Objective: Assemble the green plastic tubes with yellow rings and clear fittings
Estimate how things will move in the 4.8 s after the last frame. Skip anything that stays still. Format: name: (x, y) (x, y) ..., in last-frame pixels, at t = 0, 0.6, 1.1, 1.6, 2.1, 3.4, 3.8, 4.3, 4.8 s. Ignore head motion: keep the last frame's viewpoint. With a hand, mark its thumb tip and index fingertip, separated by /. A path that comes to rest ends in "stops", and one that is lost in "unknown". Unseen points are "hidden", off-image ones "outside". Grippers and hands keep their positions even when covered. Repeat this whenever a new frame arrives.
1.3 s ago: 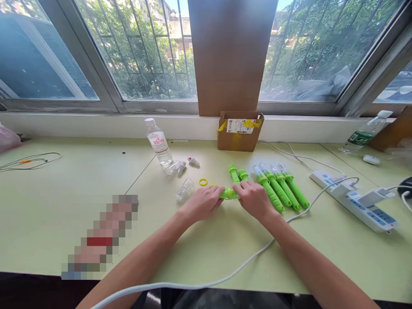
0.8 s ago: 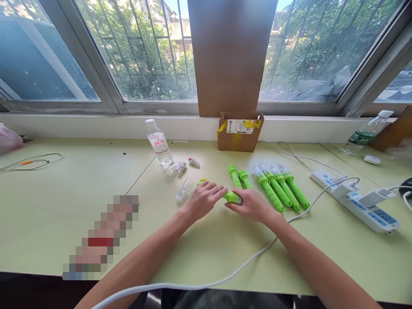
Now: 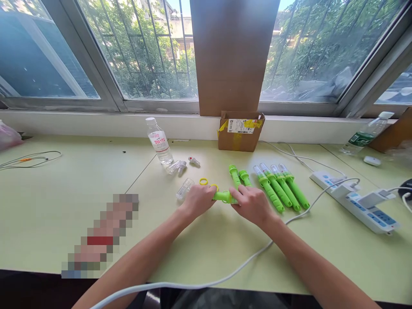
left hand: (214, 194)/(211, 196) (212, 196)/(211, 195) (213, 198)/(210, 200) (213, 195)/(213, 195) (214, 206)/(211, 208) (217, 207)/(213, 210) (212, 195)/(215, 198) (217, 212)/(209, 213) (215, 194)/(216, 196)
right hand: (235, 198)/(232, 193) (235, 198)/(232, 196) (239, 198)/(234, 197) (239, 199)/(236, 199) (238, 192)/(231, 193) (239, 191)/(235, 193) (244, 209)/(241, 207) (237, 193)/(233, 194) (245, 202)/(243, 202)

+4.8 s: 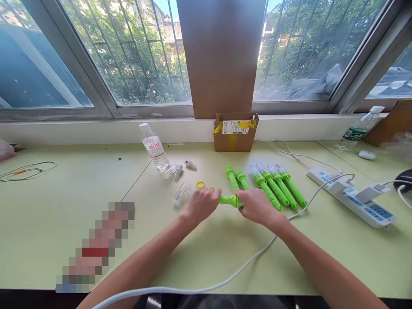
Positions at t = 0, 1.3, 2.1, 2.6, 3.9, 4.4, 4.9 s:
green tube with clear cap: (229, 200) (223, 198) (231, 181) (250, 179) (258, 189) stops
green tube without cap: (243, 181) (243, 181) (243, 181) (243, 181) (240, 181) (237, 181) (225, 198)
yellow ring: (211, 191) (211, 191) (211, 191) (211, 191) (219, 195) (215, 191) (210, 187)
left hand: (212, 196)/(214, 199) (209, 196)/(210, 198) (234, 213)/(233, 206) (226, 208)/(227, 195) (219, 198)/(222, 192) (218, 189)/(217, 192) (213, 181)/(211, 183)
right hand: (243, 203)/(240, 204) (238, 198)/(233, 199) (228, 188)/(229, 179) (253, 184)/(252, 173) (242, 189)/(242, 186) (239, 191)/(241, 186) (230, 208)/(222, 190)

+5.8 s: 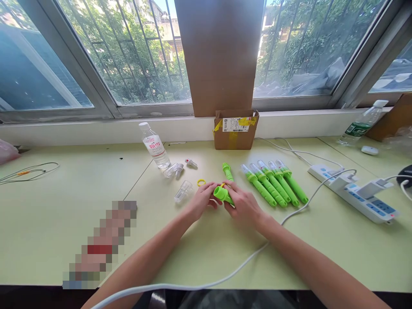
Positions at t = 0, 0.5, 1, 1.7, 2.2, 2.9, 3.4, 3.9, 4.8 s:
green tube without cap: (225, 196) (223, 192) (217, 199) (220, 192) stops
yellow ring: (223, 185) (224, 184) (226, 187) (233, 184) (233, 185) (232, 185) stops
left hand: (219, 184)/(222, 189) (226, 188)/(227, 186) (224, 188)/(228, 190) (224, 197)/(218, 200) (225, 198)/(219, 202) (223, 197)/(218, 199) stops
right hand: (226, 201)/(221, 187) (223, 199)/(220, 186) (229, 188)/(226, 186) (233, 186)/(233, 180) (233, 187)/(233, 178) (236, 188)/(230, 178) (233, 188)/(231, 178) (231, 189)/(229, 187) (234, 189)/(230, 188)

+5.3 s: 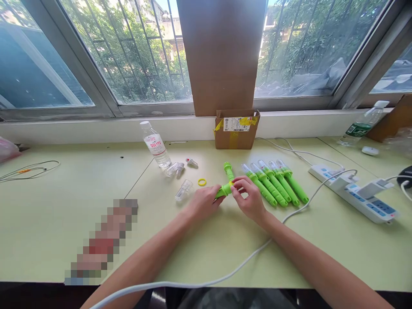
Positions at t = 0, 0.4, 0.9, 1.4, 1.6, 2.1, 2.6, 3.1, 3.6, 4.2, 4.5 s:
left hand: (223, 196)/(218, 198) (223, 196)/(218, 198) (222, 194)/(218, 195) (222, 195)/(219, 193) (221, 197)/(226, 180) (219, 197)/(227, 184) (220, 195)/(224, 181) (218, 194)/(223, 181) (221, 197)/(226, 185) stops
right hand: (233, 189)/(232, 191) (230, 191)/(232, 189) (229, 191)/(231, 188) (229, 189)/(233, 190) (229, 191)/(232, 193) stops

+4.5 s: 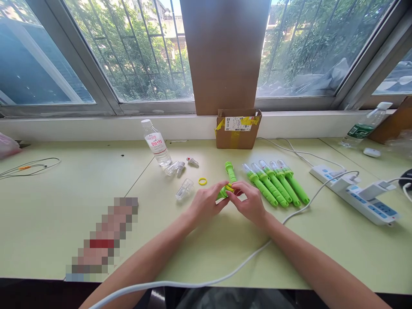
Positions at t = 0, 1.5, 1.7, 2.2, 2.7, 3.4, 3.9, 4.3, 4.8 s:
green tube without cap: (221, 193) (219, 193) (219, 192) (219, 192) (217, 188) (216, 186) (210, 203) stops
yellow ring: (229, 188) (228, 187) (227, 186) (226, 186) (225, 182) (222, 181) (224, 184) stops
left hand: (227, 197)/(227, 185) (226, 197)/(228, 183) (228, 195)/(228, 182) (229, 196)/(228, 183) (228, 192)/(224, 179) (224, 188)/(224, 179) (226, 188)/(229, 182) (228, 190)/(233, 186) (223, 188)/(225, 196)

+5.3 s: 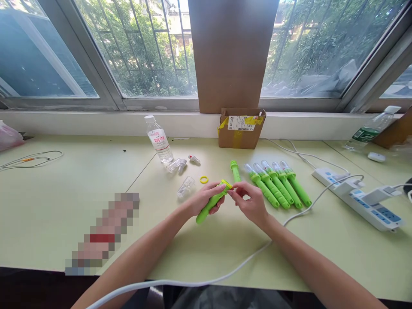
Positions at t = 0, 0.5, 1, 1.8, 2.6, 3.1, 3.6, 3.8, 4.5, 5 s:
green tube without cap: (211, 203) (211, 201) (213, 200) (213, 202) (221, 193) (217, 195) stops
yellow ring: (227, 184) (226, 183) (226, 183) (227, 184) (236, 182) (234, 181) stops
left hand: (226, 184)/(226, 194) (229, 189)/(228, 194) (224, 181)/(223, 189) (223, 181)/(226, 197) (230, 194)/(228, 193) (227, 191)/(230, 192) (224, 189)/(225, 196) (229, 197)/(228, 192) (226, 192)/(229, 194) (226, 192)/(229, 195)
right hand: (229, 193)/(231, 191) (229, 193)/(232, 190) (225, 199)/(230, 189) (223, 194)/(230, 189) (230, 188)/(238, 186) (229, 189)/(237, 185) stops

